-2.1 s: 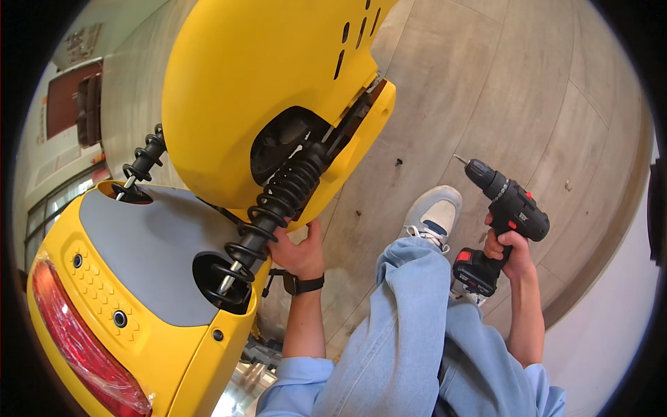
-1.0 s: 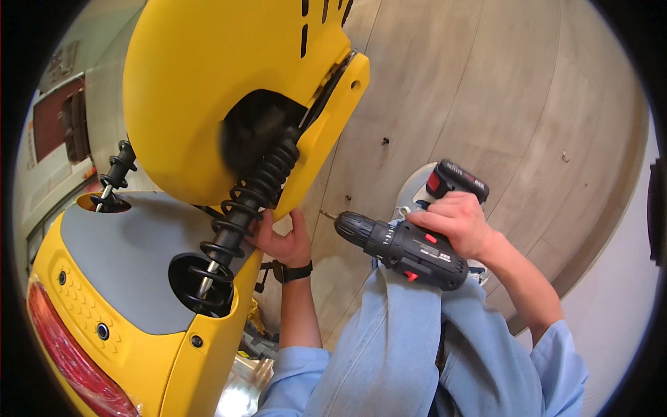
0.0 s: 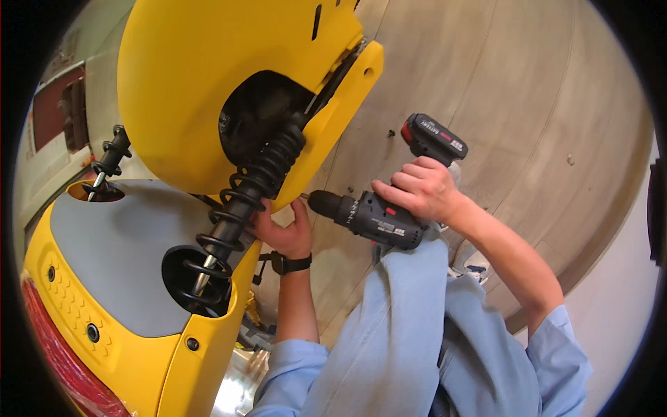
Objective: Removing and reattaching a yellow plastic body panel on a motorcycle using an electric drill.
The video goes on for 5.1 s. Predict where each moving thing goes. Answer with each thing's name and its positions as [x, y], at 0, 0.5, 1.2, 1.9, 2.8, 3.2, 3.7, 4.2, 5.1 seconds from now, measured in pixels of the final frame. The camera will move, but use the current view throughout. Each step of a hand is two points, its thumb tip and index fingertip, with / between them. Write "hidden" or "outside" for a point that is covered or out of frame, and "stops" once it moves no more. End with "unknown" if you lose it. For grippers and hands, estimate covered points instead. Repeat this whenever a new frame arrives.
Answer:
black and red cordless drill: [384, 219] [379, 226] [390, 229] [390, 226] [391, 223] [395, 231] [374, 232] [378, 227] [379, 226]
left hand: [290, 198]/[261, 197] [289, 190]/[260, 198] [305, 196]/[277, 196] [301, 198]/[270, 194] [300, 193]/[266, 188] [291, 199]/[257, 197] [303, 223]/[254, 224] [263, 214]/[290, 183] [267, 219]/[281, 191]
right hand: [395, 193]/[381, 187] [394, 202]/[380, 195] [404, 201]/[388, 197] [400, 202]/[386, 194] [400, 197]/[386, 191] [390, 203]/[373, 195] [390, 209]/[376, 200] [394, 206]/[378, 197] [396, 203]/[378, 195]

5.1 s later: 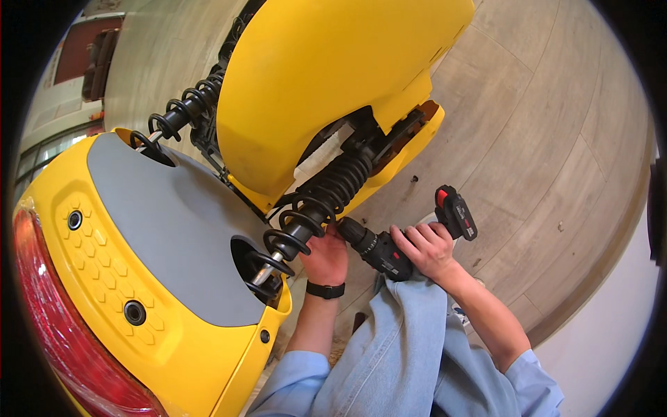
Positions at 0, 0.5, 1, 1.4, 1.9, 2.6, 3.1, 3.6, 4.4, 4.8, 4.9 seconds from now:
black and red cordless drill: [389, 256] [387, 258] [387, 259] [385, 260] [386, 259] [383, 259] [382, 258] [393, 244] [467, 218] [469, 211] [469, 209]
left hand: [292, 225]/[309, 204] [291, 225]/[309, 204] [290, 225]/[306, 203] [289, 219]/[311, 201] [289, 217]/[308, 198] [275, 212]/[303, 194] unknown
right hand: [408, 240]/[395, 229] [404, 239]/[398, 235] [403, 239]/[398, 235] [402, 242]/[397, 237] [403, 241]/[399, 235] [398, 240]/[394, 235] [395, 241]/[395, 236] [408, 232]/[403, 222] [451, 240]/[438, 218] stops

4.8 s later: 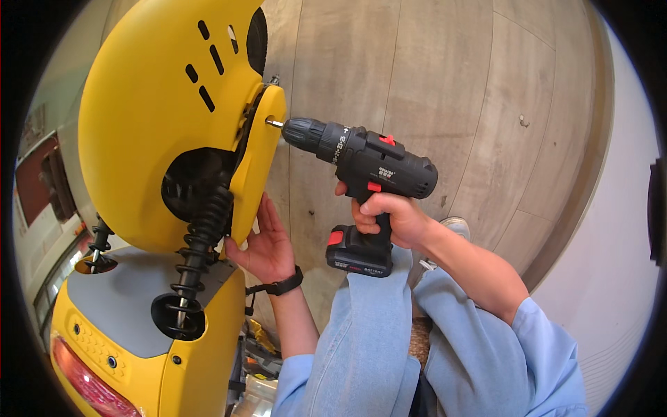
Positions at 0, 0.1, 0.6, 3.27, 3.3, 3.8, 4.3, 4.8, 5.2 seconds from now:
black and red cordless drill: [375, 169] [374, 167] [376, 166] [364, 160] [363, 161] [363, 157] [363, 153] stops
yellow slotted plastic rear fender: [160, 119] [160, 119] [160, 119] [160, 119] [160, 119] [160, 119] [160, 119] [158, 106] [150, 105]
right hand: [364, 207]/[339, 193] [365, 207]/[339, 193] [367, 206]/[340, 193] [360, 201]/[336, 193] [360, 202]/[335, 193] [360, 197]/[333, 190] [364, 193]/[335, 187] stops

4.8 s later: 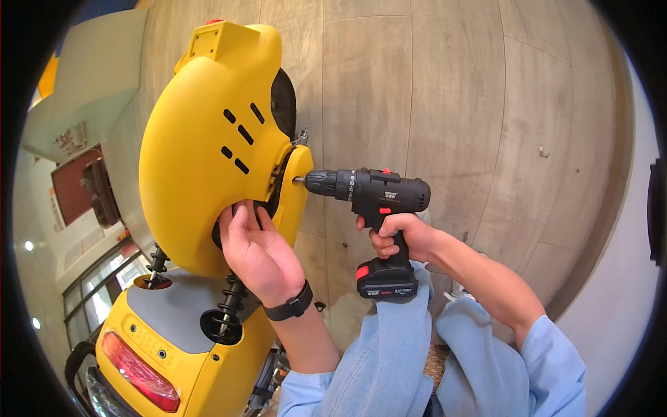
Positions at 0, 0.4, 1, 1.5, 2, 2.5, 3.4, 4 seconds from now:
yellow slotted plastic rear fender: [206, 156] [198, 155] [196, 156] [194, 155] [193, 155] [197, 150] stops
left hand: [231, 212]/[230, 195] [218, 210]/[217, 196] [224, 209]/[217, 196] [218, 211]/[212, 199] [213, 206]/[214, 187] [220, 201]/[214, 188] [259, 194]/[230, 186] [229, 191]/[223, 179]
right hand: [385, 232]/[363, 226] [386, 231]/[365, 226] [385, 232]/[364, 226] [385, 233]/[364, 227] [385, 233]/[363, 226] [385, 232]/[365, 227] [365, 227]/[364, 230] [367, 230]/[364, 226]

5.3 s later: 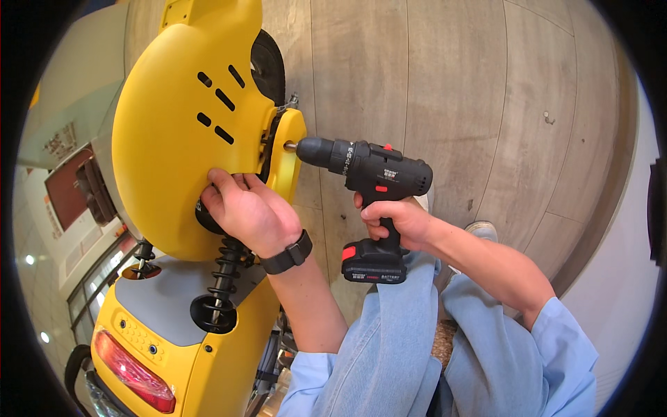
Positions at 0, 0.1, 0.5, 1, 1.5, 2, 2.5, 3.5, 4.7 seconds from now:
yellow slotted plastic rear fender: [182, 125] [183, 126] [177, 130] [167, 141] [170, 145] [181, 131] [179, 129] stops
left hand: [211, 170]/[208, 156] [214, 168]/[209, 155] [205, 173]/[204, 160] [200, 192]/[196, 178] [202, 202]/[197, 185] [218, 175]/[203, 163] [256, 176]/[213, 176] [299, 205]/[270, 180] [296, 212]/[288, 202]

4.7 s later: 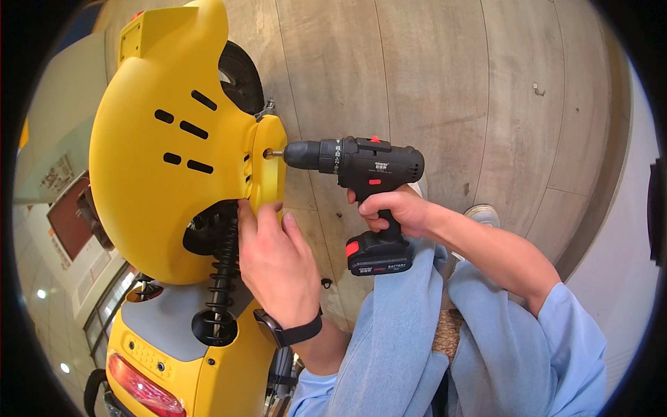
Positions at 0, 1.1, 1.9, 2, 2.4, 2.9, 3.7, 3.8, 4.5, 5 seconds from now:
black and red cordless drill: [373, 168] hidden [441, 123] [445, 120] [463, 117] [413, 111] stops
yellow slotted plastic rear fender: [159, 148] [160, 150] [160, 155] [163, 154] [176, 160] [173, 176] [171, 175] [171, 171] [166, 174] [165, 176]
left hand: [283, 218]/[274, 209] [283, 201]/[235, 174] [289, 202]/[237, 178] [295, 202]/[245, 180] [317, 208]/[274, 198] [309, 207]/[286, 217] [310, 204]/[283, 209] [308, 203]/[280, 205] [298, 201]/[278, 208] [297, 203]/[238, 182]

